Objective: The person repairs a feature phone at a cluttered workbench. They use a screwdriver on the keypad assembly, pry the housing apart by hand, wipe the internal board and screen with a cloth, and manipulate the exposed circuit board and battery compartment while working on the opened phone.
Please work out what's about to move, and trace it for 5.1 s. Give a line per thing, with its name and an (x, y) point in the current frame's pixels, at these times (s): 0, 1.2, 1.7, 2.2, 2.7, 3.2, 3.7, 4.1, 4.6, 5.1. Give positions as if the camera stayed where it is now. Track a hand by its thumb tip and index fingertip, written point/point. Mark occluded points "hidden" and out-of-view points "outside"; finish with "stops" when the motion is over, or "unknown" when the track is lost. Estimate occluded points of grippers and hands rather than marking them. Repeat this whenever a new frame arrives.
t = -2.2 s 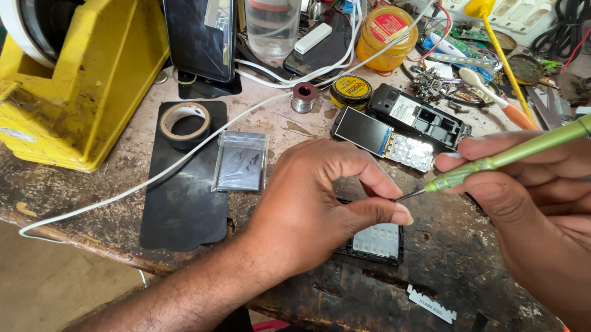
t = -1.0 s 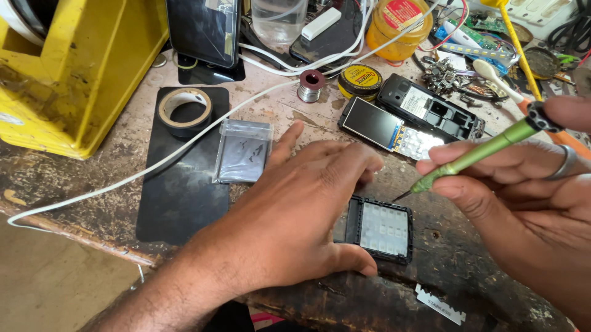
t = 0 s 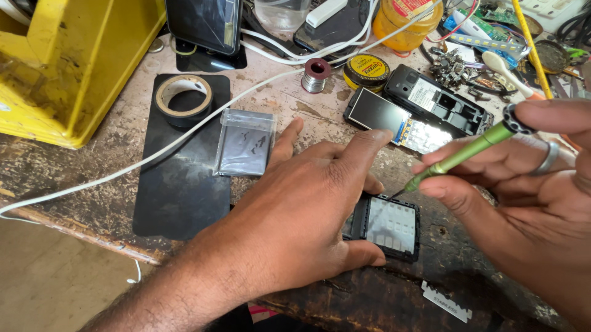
green precision screwdriver: (462, 155) (459, 156) (455, 160) outside outside (456, 151) (482, 143) (535, 139) (480, 193) (425, 200)
black phone front housing with keypad: (374, 224) (373, 225) (374, 225) (398, 230) (433, 114) (379, 27) (393, 40) (394, 36) (384, 15) (412, 72)
phone circuit board with screen: (399, 125) (399, 125) (399, 125) (399, 125) (399, 125) (402, 123) (420, 119) (440, 74) (412, 130) (422, 138)
left hand: (380, 264)/(378, 132) (380, 265)/(378, 131) (381, 267)/(380, 132) (396, 265)/(423, 136) (445, 153)/(431, 82) outside (434, 2)/outside outside outside (437, 115)/(435, 31)
right hand: (438, 181)/(449, 151) (441, 177)/(512, 112) (432, 192)/(454, 154) outside/(577, 111) (572, 95)/outside (431, 168)/(447, 140) (466, 145)/(475, 156) (494, 123)/(500, 108) (441, 172)/(453, 151) (421, 188)/(429, 173)

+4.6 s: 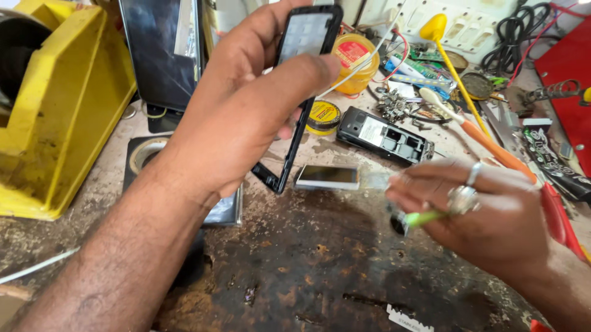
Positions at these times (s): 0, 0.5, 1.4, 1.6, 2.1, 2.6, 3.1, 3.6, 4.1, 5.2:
green precision screwdriver: (423, 219) (381, 228) (419, 177) (406, 187) (436, 166) (437, 171) (478, 186) (511, 269) (506, 254) (505, 205)
black phone front housing with keypad: (303, 101) (336, 134) (362, 211) (346, 224) (364, 214) (371, 212) (388, 164) (415, 173) (412, 172) (410, 206)
phone circuit board with screen: (346, 179) (358, 184) hidden hidden hidden hidden (368, 166) (368, 166) (368, 166) hidden
left hand: (323, 72)/(327, 24) (368, 162)/(359, 93) (392, 186)/(395, 146) (375, 188)/(385, 174) (383, 159)/(390, 145) (387, 181)/(398, 148) (406, 179)/(412, 153) (392, 179)/(400, 163) (397, 175)/(412, 147) (404, 186)/(409, 173)
right hand: (389, 202)/(396, 184) (377, 217)/(381, 203) (404, 190)/(387, 207) (394, 211)/(380, 218) (427, 196)/(404, 173) (421, 200)/(409, 173) (430, 202)/(439, 178) (429, 206)/(451, 190) (431, 199)/(446, 185) (433, 194)/(447, 179)

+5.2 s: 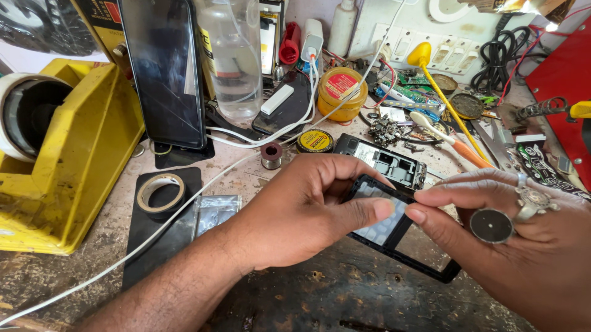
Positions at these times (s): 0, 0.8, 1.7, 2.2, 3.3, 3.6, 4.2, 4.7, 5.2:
green precision screwdriver: (491, 226) (492, 224) (519, 193) (509, 226) (480, 231) (483, 222) (475, 215) (479, 221) (474, 211)
black phone front housing with keypad: (399, 231) (398, 233) (403, 235) (402, 239) (400, 254) (402, 243) stops
left hand: (387, 212)/(394, 199) (385, 209)/(398, 192) (390, 220)/(401, 160) (392, 225)/(400, 169) (389, 233)/(363, 198) (391, 226)/(363, 189) (392, 227)/(365, 189) (388, 222)/(362, 187) (388, 223)/(372, 192)
right hand: (422, 217)/(435, 201) (428, 220)/(434, 205) (537, 195)/(512, 181) (496, 217)/(483, 207) (423, 236)/(448, 211) (458, 221)/(450, 203) (445, 219)/(467, 203) (449, 224)/(462, 204) (447, 231)/(470, 197)

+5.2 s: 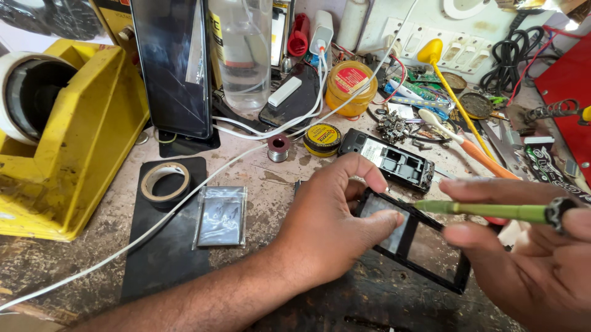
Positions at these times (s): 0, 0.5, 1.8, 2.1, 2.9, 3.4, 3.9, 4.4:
green precision screwdriver: (485, 210) (479, 215) (516, 125) (466, 143) (473, 156) (479, 167) stops
black phone front housing with keypad: (411, 238) (411, 241) (401, 208) (399, 204) (409, 180) (369, 157) (377, 151) (386, 148)
small whitish cleaning cloth: (513, 232) (513, 232) (513, 232) (513, 232) (513, 232) (513, 232) (513, 232) (557, 205)
left hand: (397, 220)/(381, 188) (394, 225)/(376, 195) (380, 201)/(382, 173) (377, 192)/(393, 171) (389, 207)/(400, 183) (356, 177)/(364, 126) (372, 181)/(391, 102) (371, 140)/(390, 102)
right hand: (457, 230)/(482, 196) (450, 220)/(467, 205) (512, 131)/(547, 88) (468, 163)/(474, 145) (458, 177)/(451, 173) outside (525, 186)/(511, 178) (555, 179)/(556, 148)

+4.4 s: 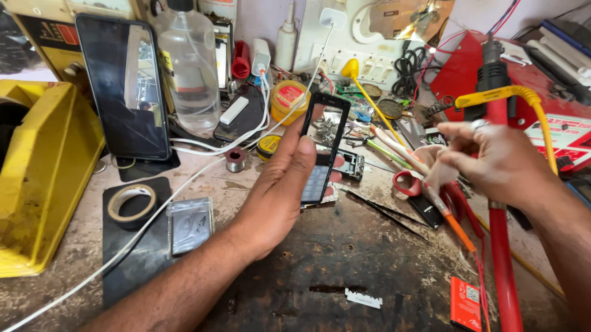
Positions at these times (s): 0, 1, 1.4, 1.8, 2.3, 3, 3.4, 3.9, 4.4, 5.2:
black phone front housing with keypad: (320, 148) (319, 154) (321, 161) (320, 164) (321, 163) (315, 159) (318, 165) (295, 123) (318, 157) (299, 142)
small whitish cleaning cloth: (441, 173) (364, 113) (324, 141) (336, 117) (336, 116) (325, 141) (338, 119) (383, 125) (387, 140) (387, 146)
left hand: (307, 142)/(319, 113) (298, 138)/(319, 109) (306, 143)/(323, 111) (294, 133)/(327, 107) (291, 131)/(327, 108) (286, 127)/(324, 109) (294, 136)/(332, 115) (267, 107)/(296, 79) (299, 137)/(325, 114) (278, 117)/(292, 96)
right hand: (445, 157)/(443, 134) (365, 123)/(371, 104) (345, 159)/(329, 136) (365, 143)/(341, 137) (373, 135)/(341, 126) (348, 164)/(326, 156) (360, 140)/(340, 134) (390, 118)/(384, 113) (367, 137)/(380, 128) (365, 130)/(371, 119)

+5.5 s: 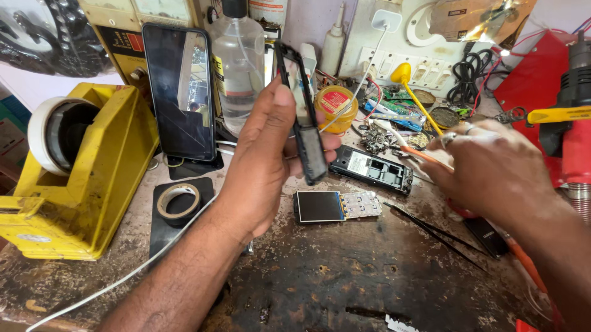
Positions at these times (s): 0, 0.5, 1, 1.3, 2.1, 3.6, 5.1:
black phone front housing with keypad: (302, 113) (305, 138) (280, 171) (280, 203) stops
phone circuit board with screen: (338, 206) (338, 206) (338, 206) (338, 206) (338, 206) (421, 138) (356, 150)
black phone rear housing with battery compartment: (371, 170) (371, 170) (384, 144) (384, 136) (283, 82) (354, 184) (352, 155)
small whitish cleaning cloth: (466, 164) (482, 165) (482, 165) (482, 165) (482, 165) hidden hidden
left hand: (281, 94)/(300, 76) (275, 98)/(324, 96) (270, 151)/(262, 153) (289, 123)/(281, 116) (263, 84)/(234, 32) (354, 196)/(348, 134) (347, 175)/(332, 104)
right hand: (430, 169)/(444, 155) (384, 194)/(378, 137) (404, 176)/(411, 132) (423, 138)/(387, 141) (356, 211)/(346, 162) (453, 121)/(409, 117) (434, 116)/(407, 116)

